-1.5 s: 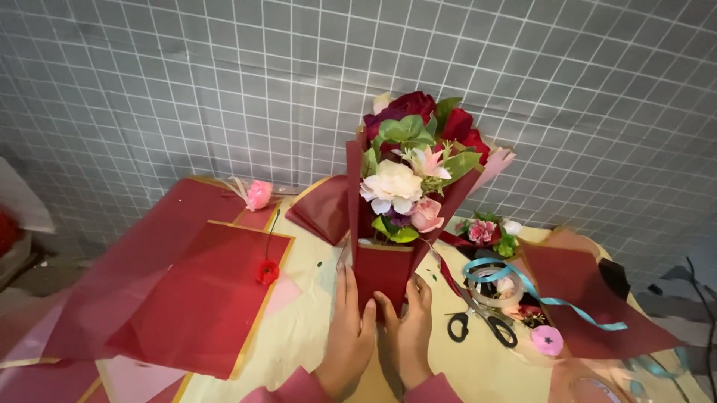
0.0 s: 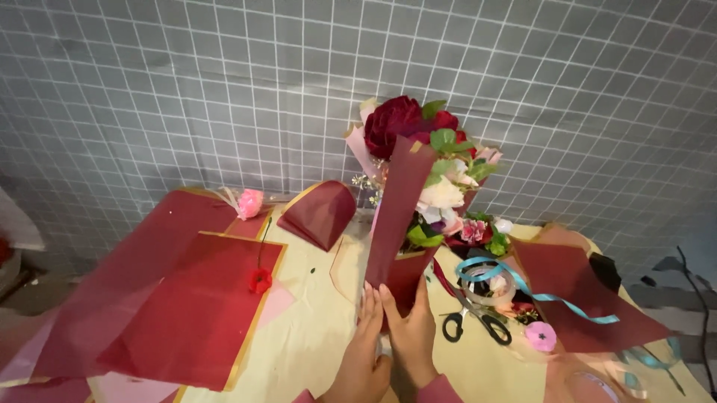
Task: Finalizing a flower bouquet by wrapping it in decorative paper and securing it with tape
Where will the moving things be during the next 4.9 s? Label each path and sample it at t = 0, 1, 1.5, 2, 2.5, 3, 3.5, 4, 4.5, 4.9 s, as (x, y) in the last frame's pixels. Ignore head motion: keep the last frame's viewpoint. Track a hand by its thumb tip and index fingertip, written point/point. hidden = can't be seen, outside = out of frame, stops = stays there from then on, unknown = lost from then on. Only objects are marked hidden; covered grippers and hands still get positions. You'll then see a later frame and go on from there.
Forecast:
flower bouquet in burgundy paper: (412, 224) (427, 226) (406, 226) (300, 251) (281, 274) (343, 236) (371, 224) (366, 219) (337, 215) (331, 210)
left hand: (378, 354)/(378, 289) (379, 358)/(386, 292) (355, 299)/(349, 267) (284, 242)/(306, 224) (156, 242)/(186, 211) (182, 241)/(208, 209) (373, 309)/(334, 273) (364, 293)/(315, 253) (367, 294)/(297, 255) (355, 282)/(289, 254)
right hand: (385, 287)/(416, 271) (390, 286)/(421, 270) (384, 295)/(419, 268) (341, 327)/(382, 273) (339, 331)/(372, 274) (368, 311)/(409, 260) (362, 305)/(397, 272) (369, 322)/(386, 281) (366, 338)/(374, 280) (364, 329)/(360, 279)

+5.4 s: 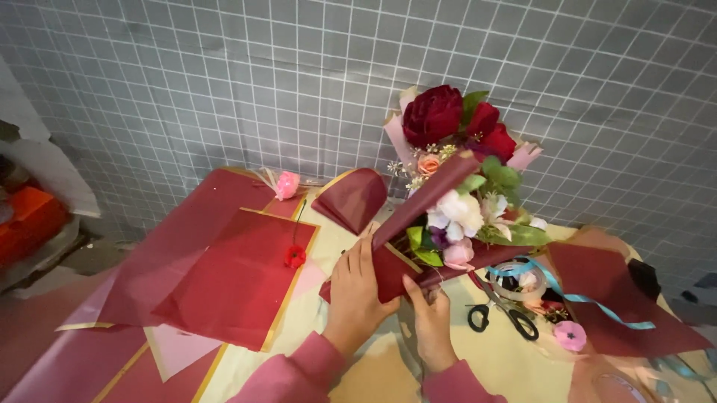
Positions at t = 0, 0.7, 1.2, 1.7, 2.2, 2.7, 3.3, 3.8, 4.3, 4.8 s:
flower bouquet in burgundy paper: (431, 233) (429, 243) (393, 226) (376, 256) (358, 284) (367, 286) (362, 276) stops
roll of clear tape: (516, 280) (516, 280) (516, 280) (516, 280) (516, 280) (518, 281) (423, 254) (387, 268) (405, 290) (394, 277)
left hand: (397, 297)/(370, 237) (379, 289)/(376, 234) (405, 291)/(348, 251) (410, 334)/(353, 299) (386, 284)/(336, 242) (390, 283)/(400, 265) (402, 288)/(386, 252) (405, 299)/(373, 238) (425, 329)/(418, 257) (404, 305)/(407, 249)
right hand: (407, 277)/(410, 266) (532, 270)/(532, 268) (406, 294)/(415, 253) (395, 287)/(391, 288) (433, 285)/(427, 274) (506, 288)/(513, 282) (416, 289)/(417, 274) (416, 295)/(402, 279) (434, 284)/(430, 268) (445, 274)/(441, 272)

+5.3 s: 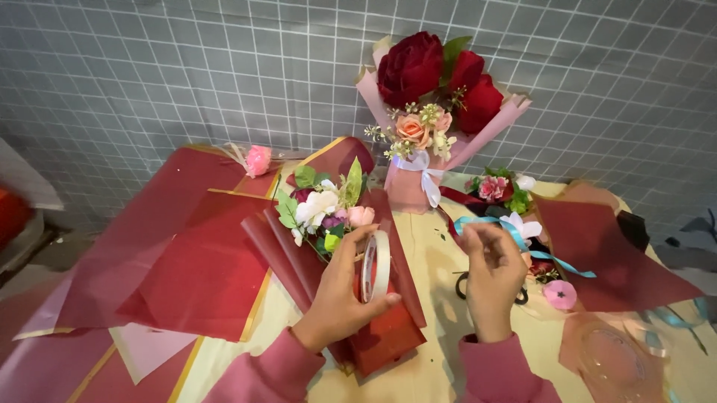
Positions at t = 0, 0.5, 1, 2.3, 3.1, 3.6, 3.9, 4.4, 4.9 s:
roll of clear tape: (375, 266) (385, 281) (385, 294) (370, 341) (371, 344) (373, 356) (375, 370) stops
black-handled scissors: (493, 282) (493, 282) (493, 282) (493, 282) (493, 282) (493, 282) (493, 282) (493, 282) (483, 269)
left hand: (401, 294)/(374, 225) (415, 315)/(407, 245) (418, 324)/(413, 262) (406, 306)/(401, 314) (402, 311)/(414, 264) (405, 312)/(425, 265) (415, 338)/(427, 290) (417, 339)/(435, 284) (414, 333)/(431, 276)
right hand: (469, 230)/(466, 230) (417, 257)/(406, 249) (414, 260)/(412, 259) (430, 264)/(432, 268) (430, 263)/(432, 268) (438, 259)/(439, 262) (425, 265)/(425, 268) (455, 241)/(427, 271) (469, 283)/(490, 269)

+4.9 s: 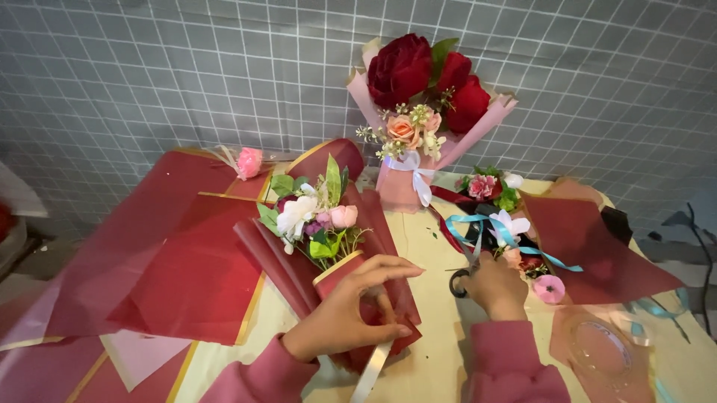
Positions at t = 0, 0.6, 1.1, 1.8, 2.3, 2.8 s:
roll of clear tape: (371, 373) (367, 367) (364, 356) (362, 365) stops
black-handled scissors: (475, 266) (479, 243) (467, 303) (454, 305) stops
left hand: (409, 332)/(425, 275) (405, 327)/(418, 270) (388, 294)/(400, 249) (395, 307)/(411, 263) (395, 308)/(411, 265) (394, 306)/(409, 256)
right hand: (461, 280)/(481, 266) (482, 245)/(489, 230) (466, 342)/(457, 321) (451, 346)/(461, 330) (449, 346)/(460, 332) (458, 349)/(452, 321)

